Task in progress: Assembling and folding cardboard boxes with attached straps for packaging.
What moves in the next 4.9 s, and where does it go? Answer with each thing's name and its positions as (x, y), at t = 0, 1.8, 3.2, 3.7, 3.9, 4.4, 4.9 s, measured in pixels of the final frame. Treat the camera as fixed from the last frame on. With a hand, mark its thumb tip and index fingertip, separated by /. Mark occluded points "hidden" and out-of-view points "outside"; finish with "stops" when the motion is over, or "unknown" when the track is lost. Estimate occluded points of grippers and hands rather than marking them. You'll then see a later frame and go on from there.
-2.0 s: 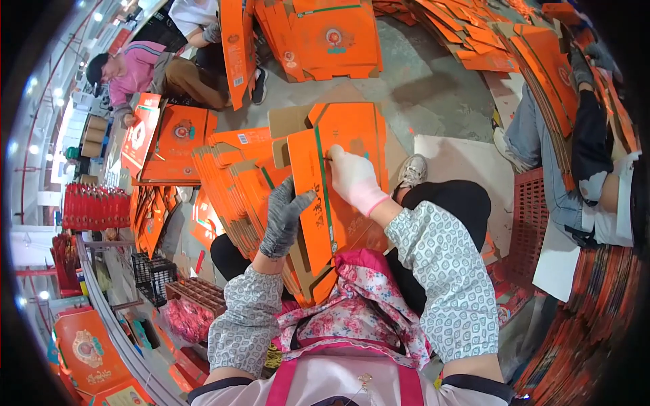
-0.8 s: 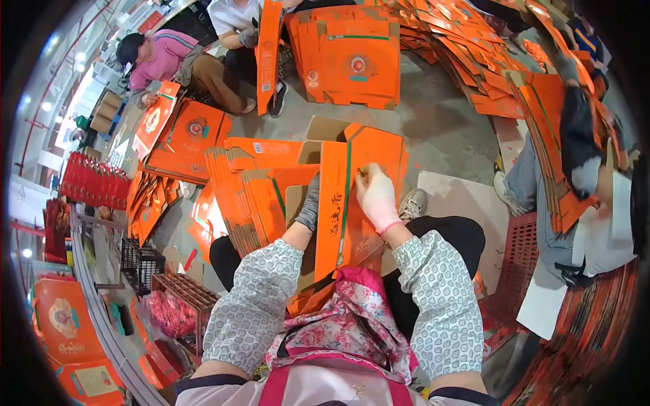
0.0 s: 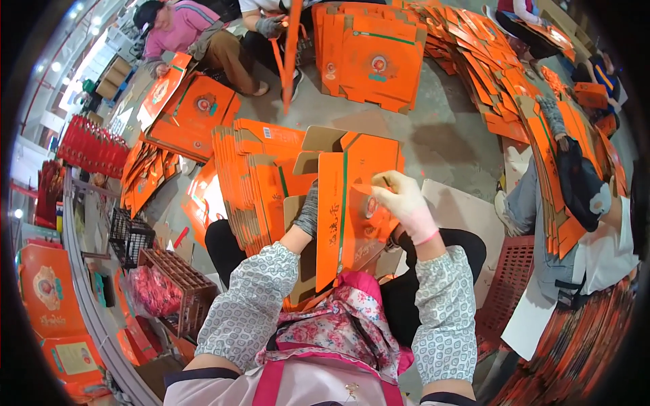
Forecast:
orange flat cardboard box: (355, 203) hidden hidden (338, 209) (340, 210) (348, 205) (347, 197)
orange ribbon strap: (364, 190) (414, 201) (444, 202) (355, 204) (356, 202) (357, 204) (353, 201)
right hand: (377, 190)/(376, 186) (497, 211)/(488, 201) (534, 213)/(530, 203) (347, 240)/(348, 238) (345, 242)/(347, 239) stops

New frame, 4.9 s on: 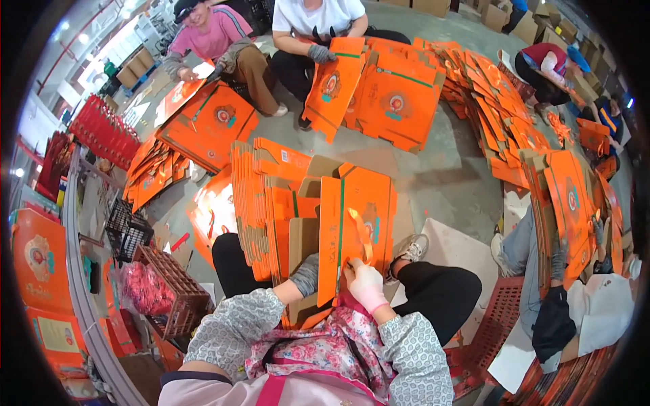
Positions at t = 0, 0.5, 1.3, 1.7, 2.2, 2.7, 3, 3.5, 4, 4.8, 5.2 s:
orange flat cardboard box: (355, 228) (354, 228) (346, 220) (368, 122) (214, 210) stops
orange flat cardboard box: hidden hidden hidden (324, 243) (329, 228) (324, 231) (349, 218) (364, 224) (374, 224) (377, 234) (369, 234)
orange ribbon strap: (362, 233) (359, 236) (357, 220) hidden hidden hidden hidden hidden hidden hidden hidden
orange ribbon strap: hidden hidden hidden (406, 269) (417, 275) (393, 269) (371, 277) hidden hidden hidden hidden
left hand: (340, 271)/(341, 267) (339, 270)/(339, 266) (321, 216)/(323, 216) (295, 167)/(302, 146) (290, 244)/(300, 236) (299, 203)/(300, 204) (313, 227)/(316, 219) (319, 250)/(321, 239) (328, 263)/(332, 248) (329, 225)/(340, 225) (335, 218)/(345, 217)
right hand: (347, 269)/(353, 267) (353, 269)/(355, 270) (386, 246)/(383, 246) (464, 249)/(452, 250) (453, 245)/(446, 236) (407, 240)/(402, 230) (382, 223)/(379, 219) (364, 219)/(364, 219) (367, 223)/(369, 224) (372, 221)/(377, 222) (366, 230)/(370, 225)

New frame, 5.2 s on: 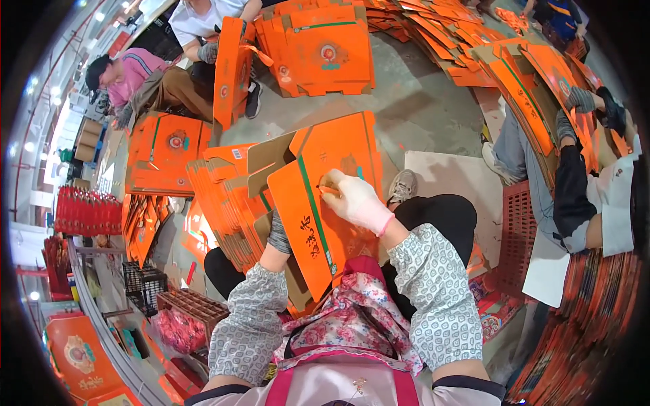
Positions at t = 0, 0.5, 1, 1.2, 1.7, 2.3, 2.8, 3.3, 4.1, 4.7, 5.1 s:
orange flat cardboard box: (327, 198) (330, 194) hidden hidden hidden hidden (312, 203) (312, 200) (317, 196) (318, 184) (185, 213)
orange ribbon strap: hidden hidden (384, 185) (418, 177) (400, 172) (386, 182) (323, 192) (325, 188) (332, 184) (340, 169) (194, 170)
right hand: (327, 194)/(330, 186) (331, 189)/(333, 187) (442, 181)/(431, 174) (546, 226)/(533, 178) (511, 177)/(503, 156) (451, 172)/(445, 168) (338, 244)/(337, 242) (334, 246)/(335, 244) (336, 241)/(341, 240) (349, 211)/(348, 219) (288, 211)/(280, 186)

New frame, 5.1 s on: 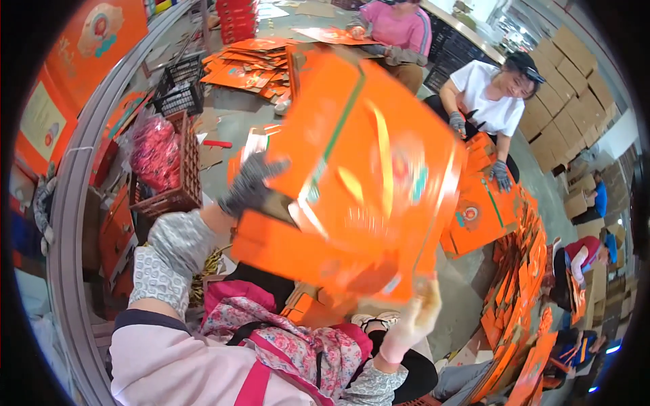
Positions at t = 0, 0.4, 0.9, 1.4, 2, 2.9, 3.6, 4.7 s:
orange flat cardboard box: (355, 178) (235, 73) (303, 165) stops
orange ribbon strap: (381, 162) (259, 51) (296, 163) hidden hidden hidden hidden hidden
orange ribbon straps: hidden hidden hidden hidden hidden hidden (475, 343) (405, 339)
left hand: (282, 180)/(289, 165) (198, 94)/(197, 87) (238, 163)/(230, 152) (354, 217)/(372, 205) (343, 256)/(361, 252) (343, 271)/(357, 264) (412, 328)/(432, 303) (340, 348)/(341, 340)
right hand: (417, 298)/(429, 282) (405, 311)/(407, 302) (351, 309)/(359, 301) (453, 386)/(460, 384) (349, 370)/(350, 372) (349, 353)/(341, 352) (468, 341)/(461, 335) (477, 319)/(475, 317)

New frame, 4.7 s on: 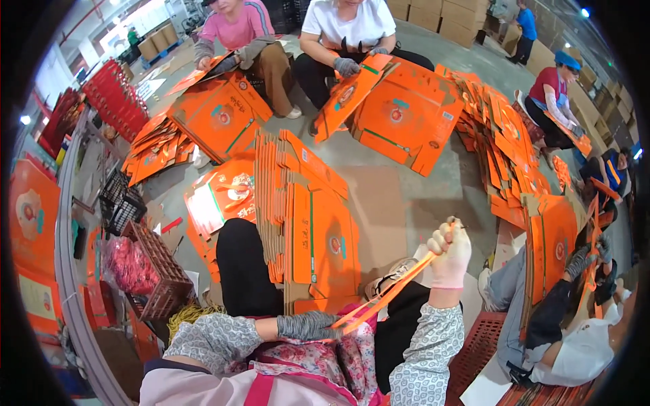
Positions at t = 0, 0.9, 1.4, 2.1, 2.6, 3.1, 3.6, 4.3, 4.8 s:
orange flat cardboard box: (323, 244) (325, 245) (346, 226) (381, 258) (374, 232) (373, 235) (376, 234) (383, 227) (367, 223)
orange ribbon straps: (391, 287) (398, 280) (402, 278) (416, 249) hidden hidden hidden hidden (449, 229)
left hand: (340, 331)/(341, 322) (312, 192)/(304, 179) (329, 221)/(332, 214) (381, 265)/(393, 243) (367, 208)/(377, 212) (368, 208)/(376, 213) (374, 208)/(380, 213) (382, 215)/(384, 208) (350, 208)/(358, 211)
right hand: (457, 219)/(451, 219) (434, 214)/(432, 209) (435, 212)/(434, 210) (450, 188)/(449, 185) (433, 194)/(431, 191) (398, 214)/(399, 211) (400, 213)/(403, 216) (395, 218)/(398, 216) (511, 252)/(506, 242)

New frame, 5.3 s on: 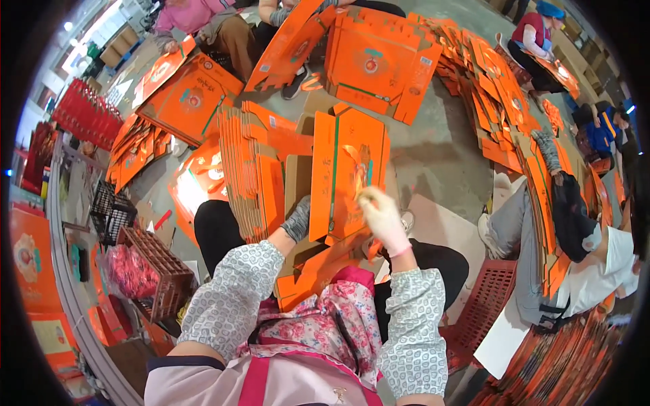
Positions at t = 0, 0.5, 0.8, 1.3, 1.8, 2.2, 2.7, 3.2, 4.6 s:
orange flat cardboard box: (347, 181) (357, 181) (358, 181) (358, 176) (356, 176) (362, 173) (359, 174) (358, 178) (330, 129)
orange ribbon straps: (359, 175) (366, 178) (368, 178) (370, 180) (364, 173) (372, 172) (369, 171) (367, 173) (344, 132)
left hand: (325, 198)/(328, 200) (333, 199)/(339, 206) (336, 200)/(340, 206) (341, 211)/(344, 212) (335, 202)/(339, 207) (351, 210)/(355, 209) (351, 212)/(349, 210) (351, 216)/(350, 211) (306, 148)/(311, 137)
right hand: (365, 200)/(361, 200) (351, 208)/(352, 208) (352, 207)/(354, 207) (351, 212)/(352, 211) (350, 206)/(351, 205) (358, 208)/(363, 205) (356, 208)/(356, 204) (354, 215)/(357, 212) (461, 180)/(447, 181)

